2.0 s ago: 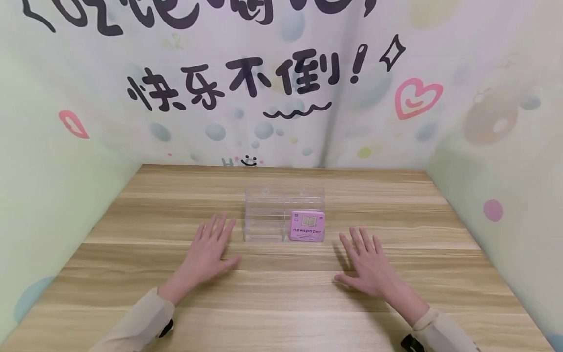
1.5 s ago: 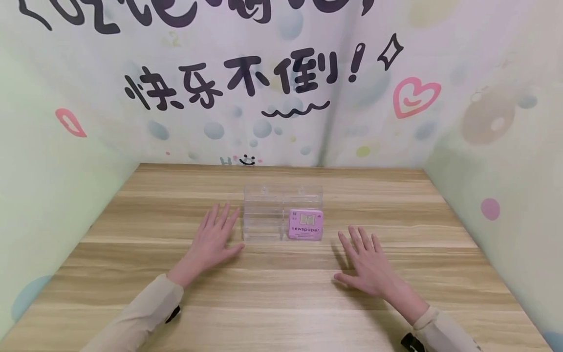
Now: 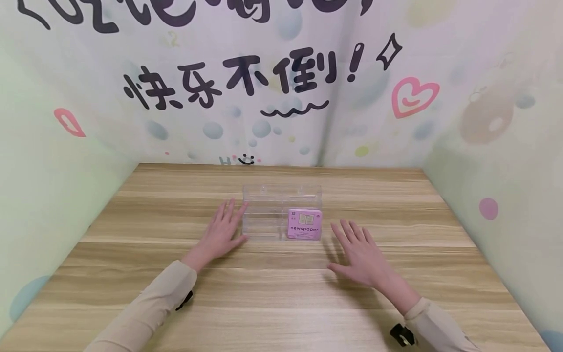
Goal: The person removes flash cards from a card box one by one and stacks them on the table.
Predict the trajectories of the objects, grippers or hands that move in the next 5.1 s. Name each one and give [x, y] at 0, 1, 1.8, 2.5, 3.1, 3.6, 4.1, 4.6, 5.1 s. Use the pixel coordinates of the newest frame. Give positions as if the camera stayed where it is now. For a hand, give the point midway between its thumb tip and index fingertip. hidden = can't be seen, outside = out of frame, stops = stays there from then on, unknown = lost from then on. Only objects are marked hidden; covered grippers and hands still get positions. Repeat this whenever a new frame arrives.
right hand: [328, 243] [328, 227] [321, 219] [319, 215] [315, 213] [316, 212] [318, 210] [320, 207] [327, 210]

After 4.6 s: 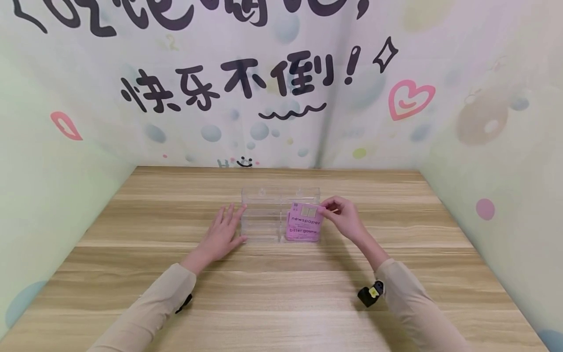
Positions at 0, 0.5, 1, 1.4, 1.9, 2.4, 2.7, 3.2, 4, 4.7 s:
pink newspaper flash card: [306, 218] [312, 221] [320, 235] [328, 254] [333, 264] [338, 269] stops
right hand: [319, 208] [325, 211] [332, 224] [336, 239] [342, 249] [346, 254] [345, 254] [343, 255] [345, 257] [348, 252]

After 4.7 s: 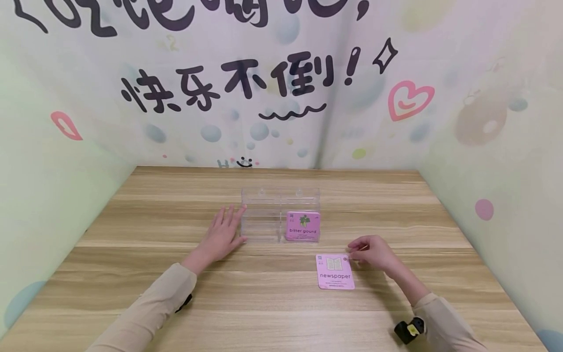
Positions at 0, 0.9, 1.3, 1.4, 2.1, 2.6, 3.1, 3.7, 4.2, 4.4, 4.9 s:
right hand: [348, 252] [338, 236] [332, 226] [330, 224] [321, 220] [318, 218] [316, 217] [315, 217] [316, 216] [316, 215] [318, 211]

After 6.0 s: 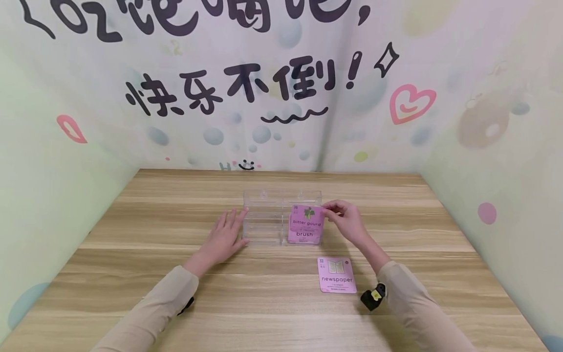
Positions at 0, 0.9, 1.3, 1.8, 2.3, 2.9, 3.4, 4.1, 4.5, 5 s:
pink bitter gourd flash card: [307, 220] [315, 222] [318, 232] [322, 245] [327, 254] [335, 265] [338, 272] stops
right hand: [321, 209] [330, 213] [333, 223] [336, 234] [342, 241] [347, 252] [348, 258] [347, 257] [347, 258] [352, 253]

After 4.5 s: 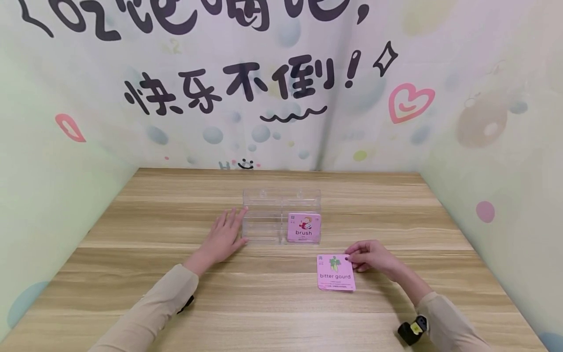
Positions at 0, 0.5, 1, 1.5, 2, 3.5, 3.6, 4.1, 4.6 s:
right hand: [346, 256] [351, 252] [348, 243] [340, 235] [333, 227] [320, 218] [320, 218] [316, 218] [312, 218]

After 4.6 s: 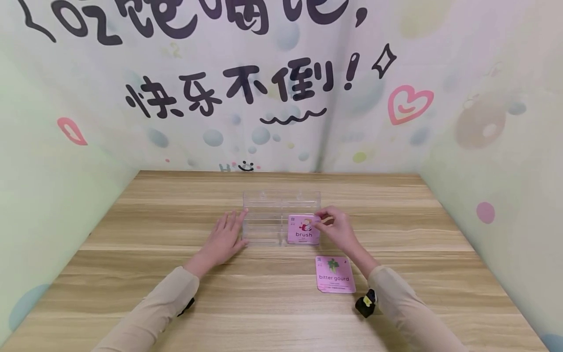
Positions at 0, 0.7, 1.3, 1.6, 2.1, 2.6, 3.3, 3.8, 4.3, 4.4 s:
pink brush flash card: [304, 231] [304, 230] [304, 228] [304, 226] [305, 226] [306, 222] [311, 226] [318, 232] [323, 237] [325, 238]
right hand: [312, 220] [309, 219] [310, 217] [312, 215] [311, 214] [313, 212] [319, 214] [325, 220] [331, 225] [333, 227]

